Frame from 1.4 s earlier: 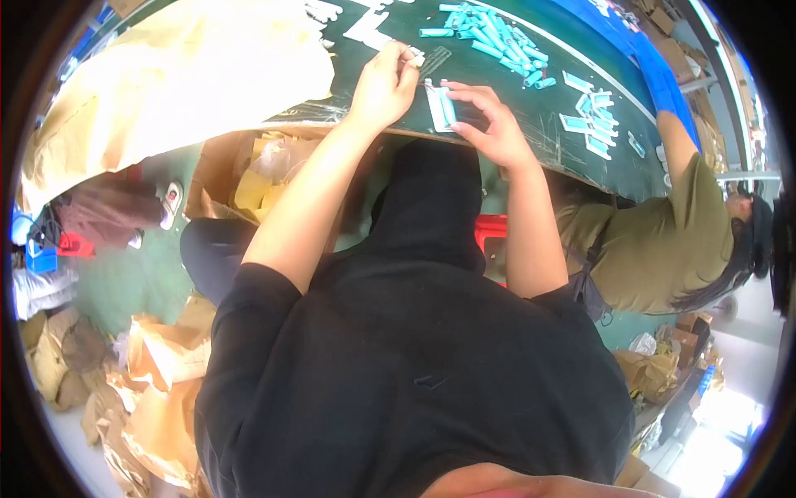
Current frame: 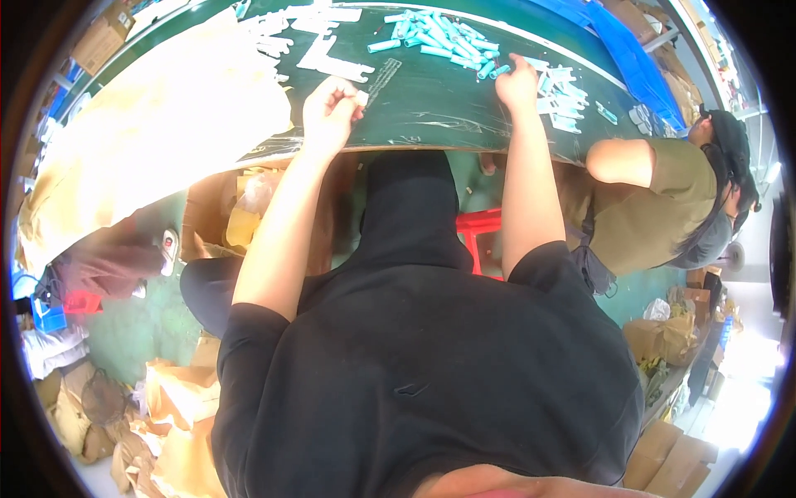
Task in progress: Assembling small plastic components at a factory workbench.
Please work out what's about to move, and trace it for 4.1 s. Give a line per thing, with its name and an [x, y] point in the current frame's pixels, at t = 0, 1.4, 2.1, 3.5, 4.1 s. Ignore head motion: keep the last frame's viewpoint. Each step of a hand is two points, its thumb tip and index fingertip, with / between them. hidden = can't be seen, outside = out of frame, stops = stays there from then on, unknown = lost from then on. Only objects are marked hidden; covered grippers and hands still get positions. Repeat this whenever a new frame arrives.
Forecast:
teal cylindrical battery: [500, 71] [441, 92] [401, 96] [408, 98] [384, 106]
white plastic holder: [348, 70] [344, 67] [369, 111] [372, 118] [533, 65]
left hand: [356, 96]/[357, 98] [360, 84]/[364, 64] [362, 125]/[367, 117] [366, 104]/[372, 92] [341, 215]/[349, 214]
right hand: [505, 72]/[512, 55] [441, 93]/[436, 77] [406, 105]/[415, 66] [409, 110]/[409, 87] [399, 124]/[387, 97]

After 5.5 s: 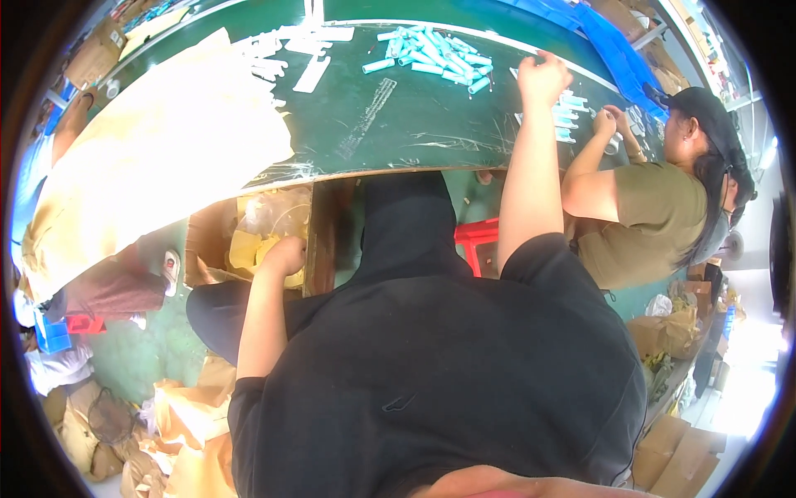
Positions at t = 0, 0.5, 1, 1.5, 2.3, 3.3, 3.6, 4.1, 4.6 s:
teal cylindrical battery: [379, 65] [379, 65] [371, 67] [396, 69] [408, 111] [409, 107] [397, 131] [389, 126] [370, 138]
white plastic holder: [312, 73] [312, 73] [351, 92] [326, 98] [378, 138] [376, 138] [377, 144] [370, 143] [364, 143]
small adhesive backing strip: hidden hidden hidden hidden hidden hidden hidden [366, 111] [346, 108]
left hand: [303, 254]/[304, 252] [343, 154]/[362, 151] [358, 128]/[346, 106] [349, 128]/[332, 110] [364, 143]/[364, 144] [368, 127]/[366, 117] [373, 132]/[371, 124] [363, 123]/[359, 117] [344, 120]/[338, 116]
right hand: [531, 60]/[538, 52] [470, 60]/[474, 51] [374, 96]/[374, 53] [391, 80]/[390, 66] [398, 120]/[414, 114] [406, 122]/[406, 91] [404, 142]/[389, 116] [398, 139]/[395, 112] [386, 153]/[370, 130]

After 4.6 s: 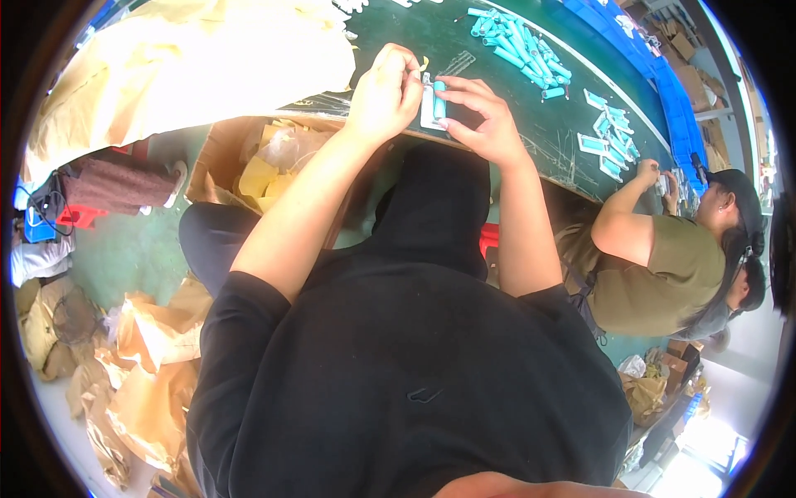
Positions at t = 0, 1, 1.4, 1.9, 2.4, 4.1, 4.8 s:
teal cylindrical battery: [439, 101] [538, 81] hidden hidden hidden hidden hidden
white plastic holder: [432, 103] [534, 77] hidden hidden hidden hidden hidden
teal cylindrical battery: [553, 92] [553, 92] [553, 92] [558, 91] [529, 100] [502, 99] [499, 94]
small adhesive backing strip: [424, 63] [362, 171] hidden hidden hidden hidden hidden
left hand: [417, 74]/[413, 68] [346, 180]/[348, 176] [287, 184]/[290, 180] [342, 210]/[331, 207] [428, 48]/[413, 28] [426, 97]/[427, 85] [416, 99]/[421, 100]
right hand: [447, 123]/[440, 94] [520, 88]/[549, 77] [611, 109]/[622, 111] [546, 93]/[550, 101] [535, 76]/[525, 81] [497, 110]/[498, 81] [489, 101]/[499, 81]

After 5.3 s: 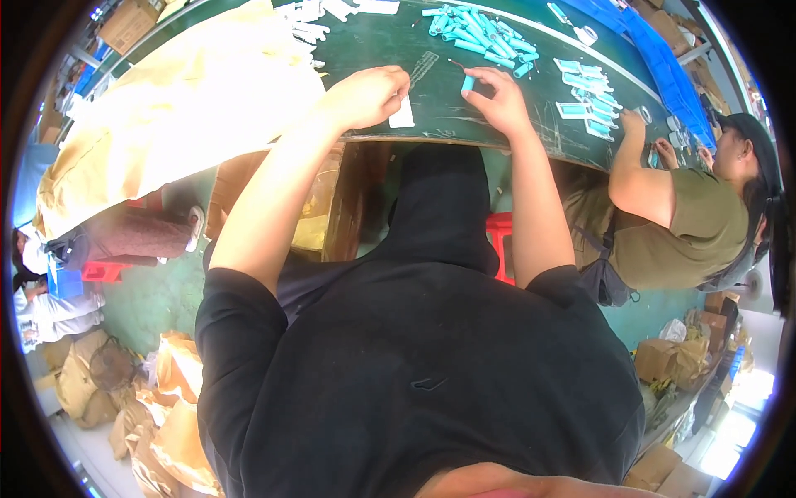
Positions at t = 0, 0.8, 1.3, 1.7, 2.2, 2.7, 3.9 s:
teal cylindrical battery: [468, 83] [459, 82] [467, 92] [447, 91] [412, 105] [411, 107] hidden
left hand: [395, 104]/[398, 97] [398, 85]/[397, 84] [391, 81]/[388, 78] [384, 75]/[379, 72] [383, 75]/[377, 72] [384, 77]/[378, 74] [270, 212]/[265, 205]
right hand: [464, 93]/[467, 72] [462, 101]/[463, 62] [465, 108]/[464, 82] [445, 108]/[442, 78] [417, 125]/[406, 102] [416, 132]/[403, 108] [516, 72]/[533, 65]

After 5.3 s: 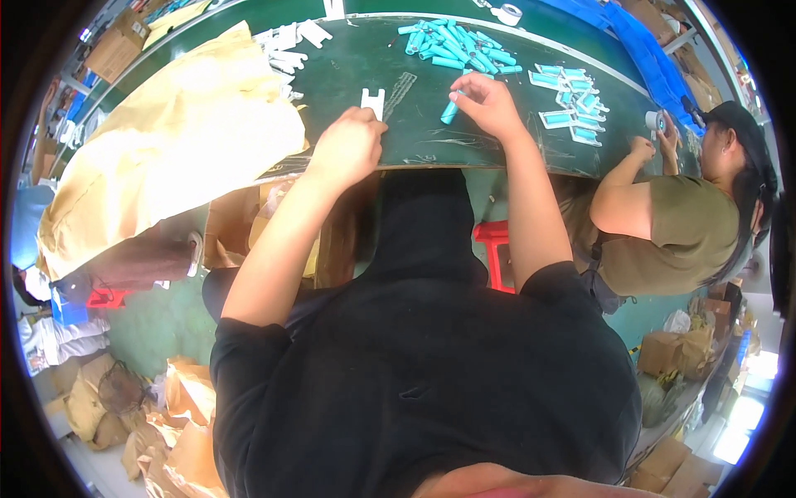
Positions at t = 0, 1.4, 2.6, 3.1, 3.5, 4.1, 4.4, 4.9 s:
teal cylindrical battery: [450, 111] [429, 121] [389, 115] [372, 128] [372, 129] [374, 131] [374, 130] [481, 74]
white plastic holder: [372, 106] [375, 133] [371, 128] [370, 128] [370, 128] [366, 128] [366, 127] [477, 69]
left hand: [376, 137]/[383, 127] [363, 133]/[370, 123] [278, 226]/[280, 227] [301, 250]/[296, 253] [302, 247]/[299, 249] outside outside outside
right hand: [453, 96]/[455, 91] [431, 125]/[427, 101] [405, 130]/[396, 103] [388, 146]/[375, 118] [388, 143]/[375, 117] [370, 158]/[366, 126] [377, 152]/[369, 120] [470, 76]/[492, 63]

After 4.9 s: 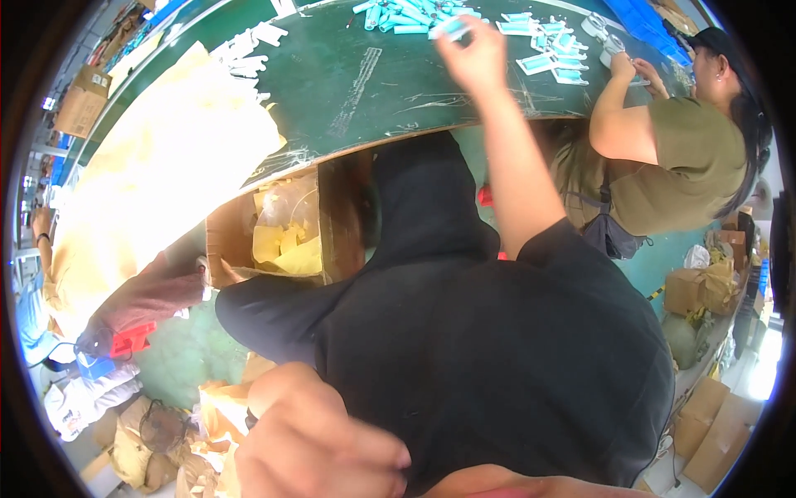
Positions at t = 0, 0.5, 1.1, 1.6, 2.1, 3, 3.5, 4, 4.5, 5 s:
teal cylindrical battery: [470, 24] [470, 24] [451, 27] [468, 30] [466, 11] [399, 43] [394, 88] [401, 87] [406, 87] [407, 85]
white plastic holder: hidden [279, 13] [273, 31] [369, 95] [373, 103] [377, 104] [384, 117] [378, 112] [378, 114] [369, 106]
left hand: outside [336, 147]/[346, 131] [320, 38]/[292, 29] [356, 110]/[366, 104] [373, 116]/[383, 113] [362, 112]/[369, 109] [366, 112]/[374, 104] [356, 105]/[366, 103] [366, 102]/[373, 97] [361, 101]/[361, 104]
right hand: [442, 36]/[462, 19] [479, 19]/[483, 14] [437, 43]/[451, 36] [462, 14]/[463, 20] outside/[470, 5] [432, 29]/[424, 25] [413, 103]/[406, 86] [408, 89]/[407, 76] [408, 89]/[406, 76] [420, 98]/[415, 79]

